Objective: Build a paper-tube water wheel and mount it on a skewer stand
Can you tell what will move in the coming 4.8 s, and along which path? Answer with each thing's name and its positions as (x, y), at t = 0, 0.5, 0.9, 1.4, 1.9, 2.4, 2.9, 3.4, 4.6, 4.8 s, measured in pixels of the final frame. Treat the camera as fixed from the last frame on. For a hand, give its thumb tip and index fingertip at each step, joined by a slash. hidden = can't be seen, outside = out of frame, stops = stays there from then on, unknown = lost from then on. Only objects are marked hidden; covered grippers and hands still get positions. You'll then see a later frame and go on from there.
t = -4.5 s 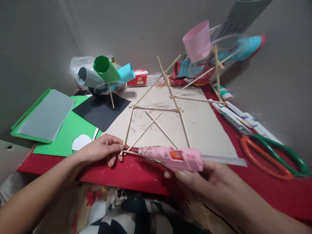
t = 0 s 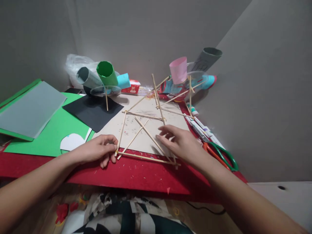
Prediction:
wooden skewer stand frame: (145, 122) (143, 123) (142, 123) (144, 123) (148, 123) (148, 123) (149, 124) (148, 124) (152, 124) (151, 124)
crossed pair of skewers: (143, 127) (146, 124) (154, 120) (163, 123) (166, 125) (166, 128) (167, 130) (167, 131) (174, 127) (175, 126)
left hand: (121, 148)/(117, 149) (121, 149)/(117, 150) (120, 148)/(118, 151) (122, 148)/(118, 151) (123, 149)/(118, 151) (125, 150)/(119, 153) (122, 150)/(118, 154) (120, 152)/(122, 153) (127, 155)/(125, 145) (124, 166)/(127, 145)
right hand: (158, 137)/(158, 133) (150, 132)/(149, 124) (149, 127)/(150, 128) (155, 127)/(156, 126) (157, 129)/(157, 129) (158, 132)/(158, 132) (161, 134)/(158, 134) (160, 135)/(156, 138) (168, 131)/(158, 135) (168, 131)/(160, 135)

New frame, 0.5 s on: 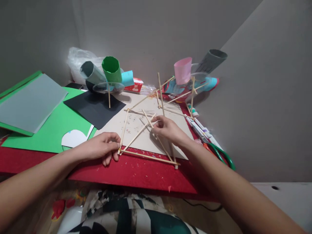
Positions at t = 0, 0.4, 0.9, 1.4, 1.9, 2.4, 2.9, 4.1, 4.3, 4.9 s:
wooden skewer stand frame: (147, 122) (146, 121) (148, 122) (152, 122) (152, 122) (153, 122) (152, 122) (156, 122) (156, 123) (153, 123)
crossed pair of skewers: (149, 123) (158, 119) (168, 122) (172, 124) (172, 128) (173, 129) (173, 130) (181, 127) (182, 125) (178, 127)
left hand: (124, 147)/(120, 148) (124, 146)/(121, 149) (126, 146)/(121, 149) (126, 147)/(121, 149) (129, 148)/(122, 151) (125, 148)/(121, 152) (124, 150)/(125, 151) (132, 154)/(128, 142) (129, 164)/(130, 143) (128, 166)/(131, 153)
right hand: (153, 130)/(152, 123) (153, 126)/(154, 127) (160, 126)/(161, 125) (163, 128)/(162, 128) (165, 131)/(164, 130) (169, 133)/(164, 133) (167, 134)/(162, 137) (176, 130)/(164, 134) (176, 130)/(166, 134) (174, 132)/(163, 135)

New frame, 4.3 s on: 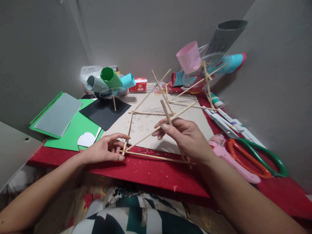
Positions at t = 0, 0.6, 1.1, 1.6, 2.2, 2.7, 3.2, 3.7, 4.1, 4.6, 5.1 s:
crossed pair of skewers: (170, 120) (166, 122) (166, 122) (163, 119) (166, 120) (173, 114) (176, 120) (168, 118) (171, 118) (176, 117) (173, 118)
left hand: (125, 159)/(130, 141) (127, 161)/(133, 150) (128, 160)/(132, 153) (128, 159)/(131, 153) (128, 161)/(131, 153) (127, 155)/(131, 150) (130, 156)/(132, 153) (130, 160)/(132, 153) (129, 157)/(131, 152) (126, 159)/(128, 151) (123, 163)/(125, 154)
right hand: (159, 125)/(156, 130) (158, 128)/(154, 131) (172, 137)/(166, 134) (194, 166)/(190, 155) (182, 154)/(188, 159) (180, 155)/(185, 163) (183, 158)/(189, 168) (184, 157)/(190, 168) (183, 156)/(188, 167) (186, 155)/(186, 162) (187, 155)/(189, 160)

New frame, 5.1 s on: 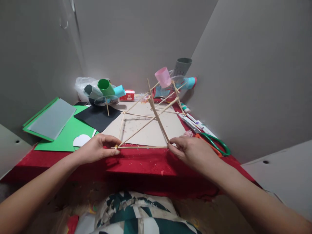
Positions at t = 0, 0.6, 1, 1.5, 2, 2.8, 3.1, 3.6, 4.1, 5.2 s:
wooden skewer stand frame: (145, 119) (145, 119) (147, 120) (150, 121) (157, 118) (143, 98) (142, 101) (143, 102) (140, 105) (140, 104)
crossed pair of skewers: (157, 116) (156, 115) (160, 117) (167, 115) (182, 109) (155, 74) (152, 87) (150, 93) (149, 102) (145, 102)
left hand: (121, 153)/(122, 148) (121, 152)/(122, 148) (120, 156)/(122, 151) (121, 158)/(123, 152) (126, 158)/(129, 151) (123, 125)/(122, 121) (124, 125)/(123, 123) (128, 122)/(126, 120) (126, 122)/(125, 122) (125, 122)/(125, 120)
right hand: (169, 144)/(171, 150) (170, 142)/(172, 147) (173, 144)/(177, 150) (182, 147)/(183, 151) (194, 145)/(195, 148) (169, 108)/(170, 111) (165, 110)/(167, 113) (163, 110)/(165, 113) (158, 119)/(160, 122) (158, 119)/(159, 124)

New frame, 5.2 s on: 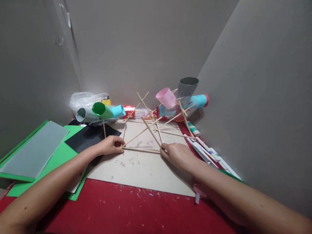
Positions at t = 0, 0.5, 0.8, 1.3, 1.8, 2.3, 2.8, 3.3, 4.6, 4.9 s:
crossed pair of skewers: (148, 127) (145, 122) (141, 129) (142, 129) (148, 125) (150, 132) (150, 128) stops
left hand: (124, 152)/(124, 148) (123, 153)/(125, 142) (123, 150)/(124, 148) (124, 151)/(124, 146) (124, 152)/(123, 149) (125, 152)/(123, 150) (150, 161)/(150, 162) (156, 157)/(156, 157) (89, 121)/(88, 122) (89, 116)/(85, 124)
right hand: (163, 149)/(164, 153) (163, 149)/(166, 151) (161, 146)/(163, 150) (146, 138)/(148, 137) (156, 140)/(158, 142) (158, 146)/(163, 149) (159, 146)/(165, 149) (155, 146)/(161, 149) stops

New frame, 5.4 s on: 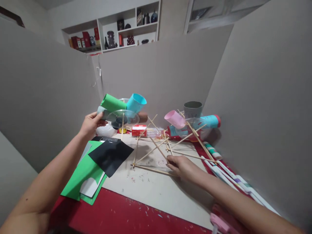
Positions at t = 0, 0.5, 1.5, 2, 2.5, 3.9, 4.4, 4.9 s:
paper-tube water wheel with green, blue and gray tubes: (123, 112) (153, 103) (158, 125) (158, 128) (158, 125) (156, 126) (156, 125) (157, 128)
left hand: (106, 113)/(105, 116) (132, 99)/(130, 104) (144, 115)/(144, 120) (144, 118)/(144, 123) (145, 117)/(143, 122) (139, 121)/(140, 115) (139, 119)/(140, 114) (143, 152)/(147, 151)

